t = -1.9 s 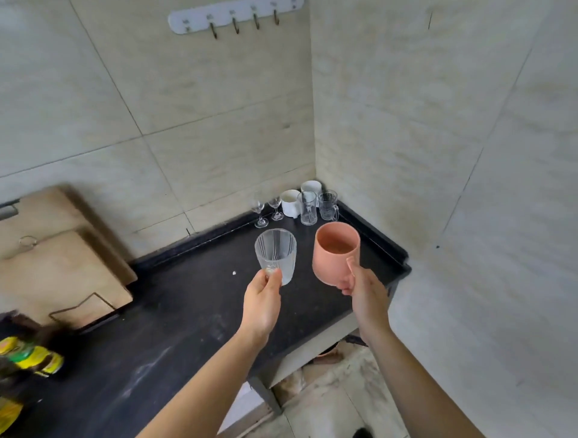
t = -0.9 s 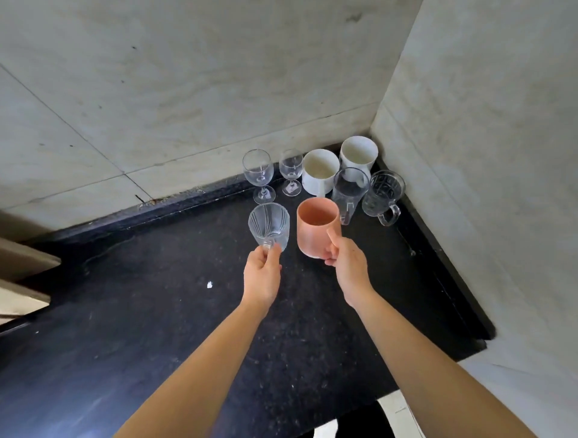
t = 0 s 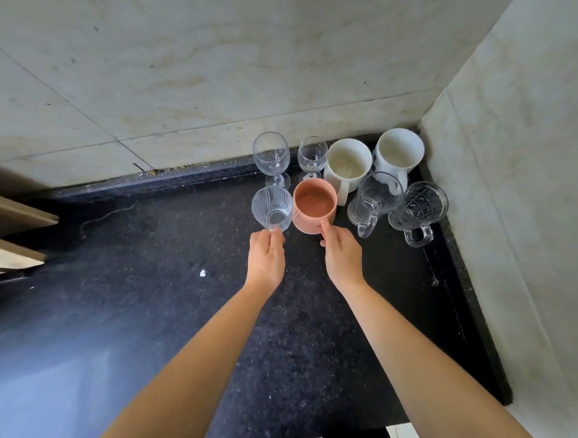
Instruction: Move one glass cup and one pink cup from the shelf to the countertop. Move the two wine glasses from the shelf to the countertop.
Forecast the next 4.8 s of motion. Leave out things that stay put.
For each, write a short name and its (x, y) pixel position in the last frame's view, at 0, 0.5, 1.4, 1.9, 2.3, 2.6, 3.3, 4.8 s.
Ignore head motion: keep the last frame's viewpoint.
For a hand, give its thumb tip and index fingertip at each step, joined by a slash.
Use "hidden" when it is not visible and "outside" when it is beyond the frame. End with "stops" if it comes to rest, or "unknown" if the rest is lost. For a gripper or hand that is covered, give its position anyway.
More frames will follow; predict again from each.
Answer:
left hand: (276, 227)/(285, 243) (152, 162)/(110, 118) unknown
right hand: (326, 221)/(319, 236) (302, 128)/(308, 96) unknown

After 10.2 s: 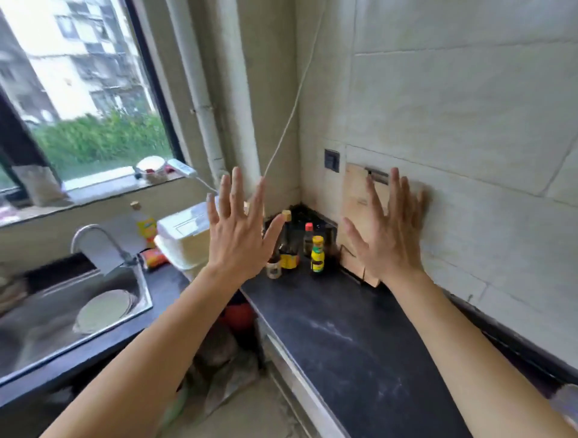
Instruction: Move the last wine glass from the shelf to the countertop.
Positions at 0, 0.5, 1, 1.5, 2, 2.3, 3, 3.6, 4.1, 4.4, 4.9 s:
clear stemmed wine glass: hidden outside outside outside outside outside outside outside outside (159, 304) outside
left hand: (279, 217)/(260, 182) outside outside outside outside outside outside outside outside (109, 272)/(143, 241) (360, 429)/(405, 388)
right hand: (346, 217)/(370, 175) outside outside outside outside outside outside outside outside (123, 286)/(160, 272) outside

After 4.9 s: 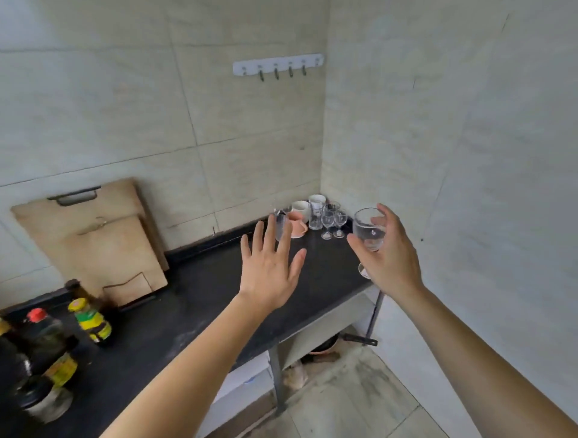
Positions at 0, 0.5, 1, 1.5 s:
clear stemmed wine glass: (369, 237) (358, 198) (331, 219) (318, 234)
left hand: (300, 252)/(285, 229) (325, 208)/(313, 195) (306, 238)/(295, 232) (306, 262)/(298, 259)
right hand: (350, 233)/(378, 205) (351, 196)/(360, 180) (325, 218)/(331, 207) (313, 233)/(318, 223)

